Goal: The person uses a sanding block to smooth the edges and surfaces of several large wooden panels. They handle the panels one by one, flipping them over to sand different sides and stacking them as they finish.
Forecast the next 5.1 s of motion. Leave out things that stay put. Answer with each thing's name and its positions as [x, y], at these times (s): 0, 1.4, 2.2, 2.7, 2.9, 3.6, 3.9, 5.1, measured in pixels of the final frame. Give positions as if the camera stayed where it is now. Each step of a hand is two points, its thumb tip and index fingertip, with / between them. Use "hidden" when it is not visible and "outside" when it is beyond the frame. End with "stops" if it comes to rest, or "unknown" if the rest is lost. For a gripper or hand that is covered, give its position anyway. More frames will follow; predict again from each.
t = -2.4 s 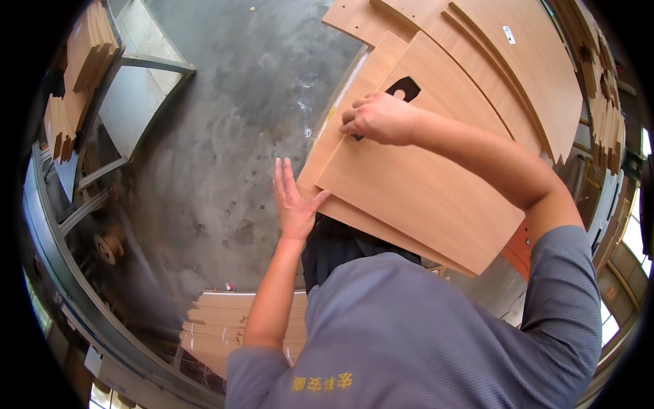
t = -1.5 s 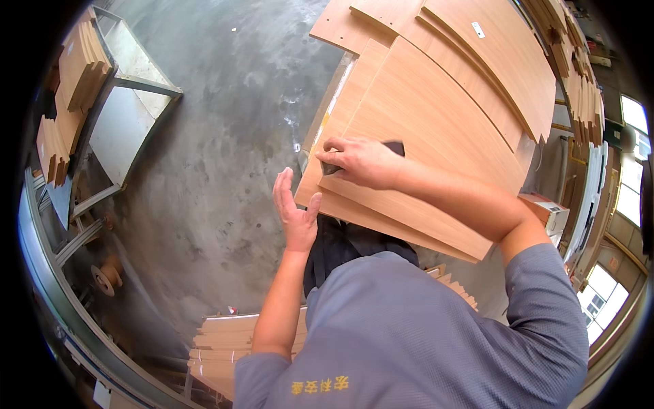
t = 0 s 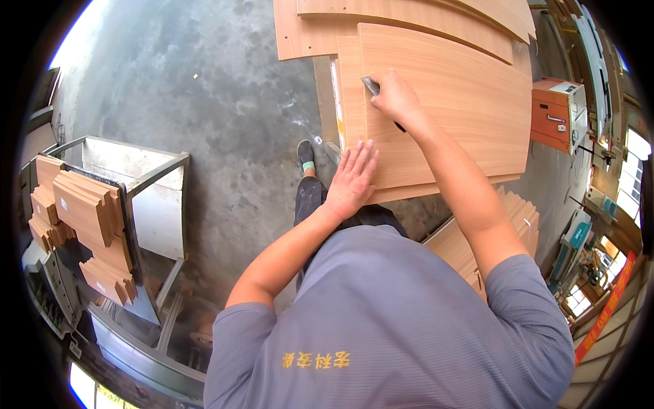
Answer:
flat black sanding/scraping tool: [380, 99] [531, 172] [464, 169] [387, 162] [483, 141] [509, 171] [530, 156] [520, 140]
large light wooden panel: [450, 107] [450, 107] [450, 107] [450, 107] [446, 103] [442, 118] [458, 116] outside
large light wooden panel: [409, 191] [409, 191] [409, 191] [409, 191] [409, 191] hidden hidden [436, 113]
left hand: [373, 189]/[375, 151] [480, 184]/[493, 166] [314, 200]/[290, 187] [337, 196]/[309, 183] [366, 178]/[341, 159] [341, 190]/[314, 190] [346, 185]/[333, 190] [337, 102]/[306, 93]
right hand: [378, 95]/[371, 81] [517, 175]/[516, 164] [449, 177]/[442, 166] [391, 169]/[388, 156] [477, 142]/[482, 136] [507, 167]/[507, 167] [527, 153]/[526, 156] [519, 139]/[521, 133]

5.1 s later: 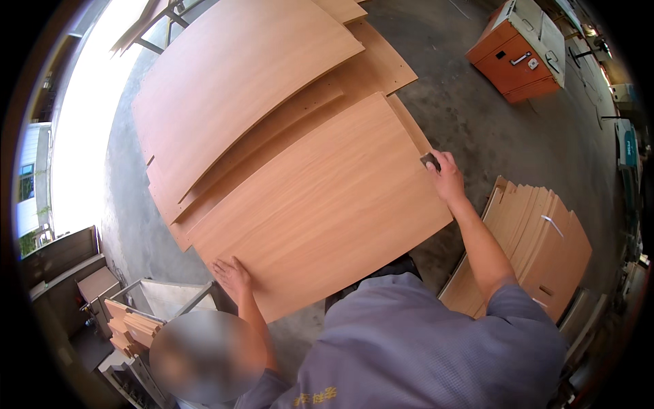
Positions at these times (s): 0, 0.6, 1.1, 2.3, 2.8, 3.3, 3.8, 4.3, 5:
flat black sanding/scraping tool: [432, 163] [403, 134] [387, 94] [374, 199] [306, 289] [290, 317] [254, 272] [246, 196] [460, 156]
large light wooden panel: [322, 204] [317, 208] [312, 212] [263, 257] [253, 304] [243, 297] [249, 273] [247, 293] [306, 248]
right hand: [427, 164]/[431, 149] [399, 140]/[401, 126] [386, 103]/[371, 92] [377, 206]/[367, 184] [320, 292]/[297, 286] [301, 324]/[281, 312] [249, 273]/[239, 262] [240, 201]/[241, 189] [453, 159]/[450, 155]

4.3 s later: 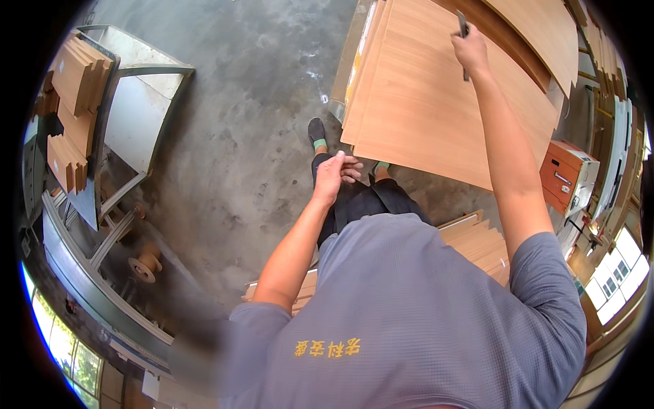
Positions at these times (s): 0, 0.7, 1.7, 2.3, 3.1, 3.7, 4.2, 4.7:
flat black sanding/scraping tool: [465, 43] [519, 182] [573, 159] [513, 204] [488, 196] [504, 205] [508, 203] [527, 160]
large light wooden panel: [450, 102] [464, 107] [538, 101] [453, 114] [476, 127] [479, 128] [479, 125] [483, 122]
left hand: [340, 153]/[353, 158] [330, 123]/[324, 125] outside [436, 71]/[426, 40] [500, 103]/[504, 80] [495, 100]/[502, 79] [483, 94]/[494, 75] [483, 98]/[492, 78]
right hand: [460, 39]/[466, 36] [517, 180]/[514, 175] [575, 156]/[578, 145] [511, 203]/[516, 203] [488, 192]/[490, 196] [503, 204]/[506, 202] [508, 202]/[511, 197] [526, 161]/[527, 158]

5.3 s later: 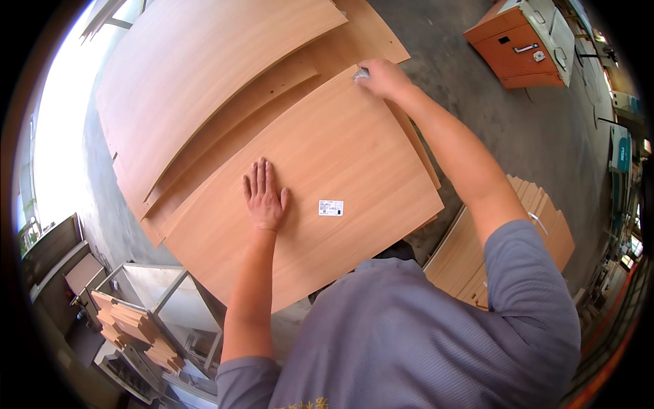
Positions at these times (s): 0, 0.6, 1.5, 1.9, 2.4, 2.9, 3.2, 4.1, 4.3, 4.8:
flat black sanding/scraping tool: [364, 75] [356, 75] [187, 203] [166, 204] [168, 221] [201, 262] [253, 299] [444, 181] [444, 181] [414, 202]
large light wooden panel: [307, 189] [298, 200] [255, 237] [241, 253] [245, 268] [248, 273] [242, 264] [304, 211] stops
left hand: [284, 189]/[266, 162] [287, 189]/[271, 163] [263, 304]/[248, 301] [264, 307]/[268, 303] [260, 315]/[264, 300] [260, 315]/[263, 296] [257, 311]/[263, 297] [362, 240]/[369, 241] stops
right hand: [361, 82]/[361, 71] [358, 81]/[342, 71] [189, 216]/[183, 209] [175, 214]/[169, 215] [180, 228]/[178, 231] [217, 269]/[214, 271] [255, 298]/[243, 300] [459, 179]/[437, 190] [459, 177]/[437, 188] [422, 206]/[401, 210]

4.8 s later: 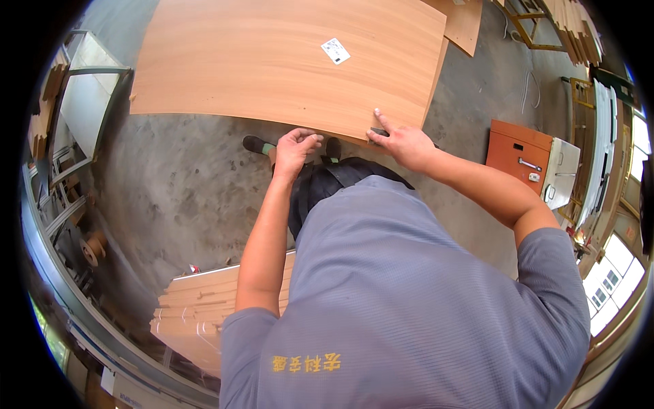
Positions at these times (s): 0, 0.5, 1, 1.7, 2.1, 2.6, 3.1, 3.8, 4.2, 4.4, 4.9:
flat black sanding/scraping tool: [390, 136] [331, 115] [214, 101] [250, 41] [446, 134] [431, 139] [483, 68] [488, 49] [460, 100] [399, 158] [381, 176]
large light wooden panel: [296, 56] [280, 51] [271, 41] [241, 33] [290, 38] [293, 43] [327, 9] outside outside stops
large light wooden panel: hidden hidden hidden hidden hidden hidden [336, 117] [336, 117] [302, 53] [294, 63] [310, 61]
left hand: [314, 133]/[314, 133] [269, 135]/[270, 122] [280, 113]/[278, 106] [170, 105]/[178, 105] [173, 87]/[160, 81] [161, 86]/[148, 98] [175, 97]/[183, 106] outside/[175, 1] [194, 18]/[172, 12] [183, 31]/[161, 28] [191, 20]/[169, 19]
right hand: [395, 145]/[373, 134] [337, 124]/[311, 117] [225, 105]/[205, 102] [252, 53]/[248, 35] [437, 126]/[446, 131] [430, 132]/[428, 147] [478, 59]/[483, 75] [481, 38]/[482, 51] [445, 86]/[455, 91] [394, 149]/[412, 150] [376, 171]/[392, 173]

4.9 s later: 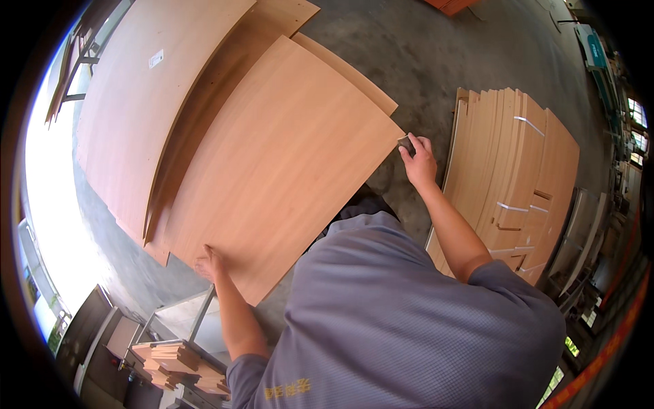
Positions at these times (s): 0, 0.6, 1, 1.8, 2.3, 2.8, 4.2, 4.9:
flat black sanding/scraping tool: [408, 146] [356, 97] [297, 45] [250, 99] [259, 76] [180, 194] [180, 239] [190, 250]
large light wooden panel: [281, 164] [275, 163] [275, 165] [275, 170] [286, 183] [288, 173] [283, 146] [270, 156]
left hand: [207, 245]/[197, 260] [206, 211]/[192, 232] unknown
right hand: [402, 150]/[409, 135] [353, 100]/[356, 87] [296, 53]/[295, 44] [243, 117]/[236, 113] [254, 93]/[242, 91] [183, 209]/[179, 203] [195, 246]/[196, 253] [209, 253]/[208, 261]

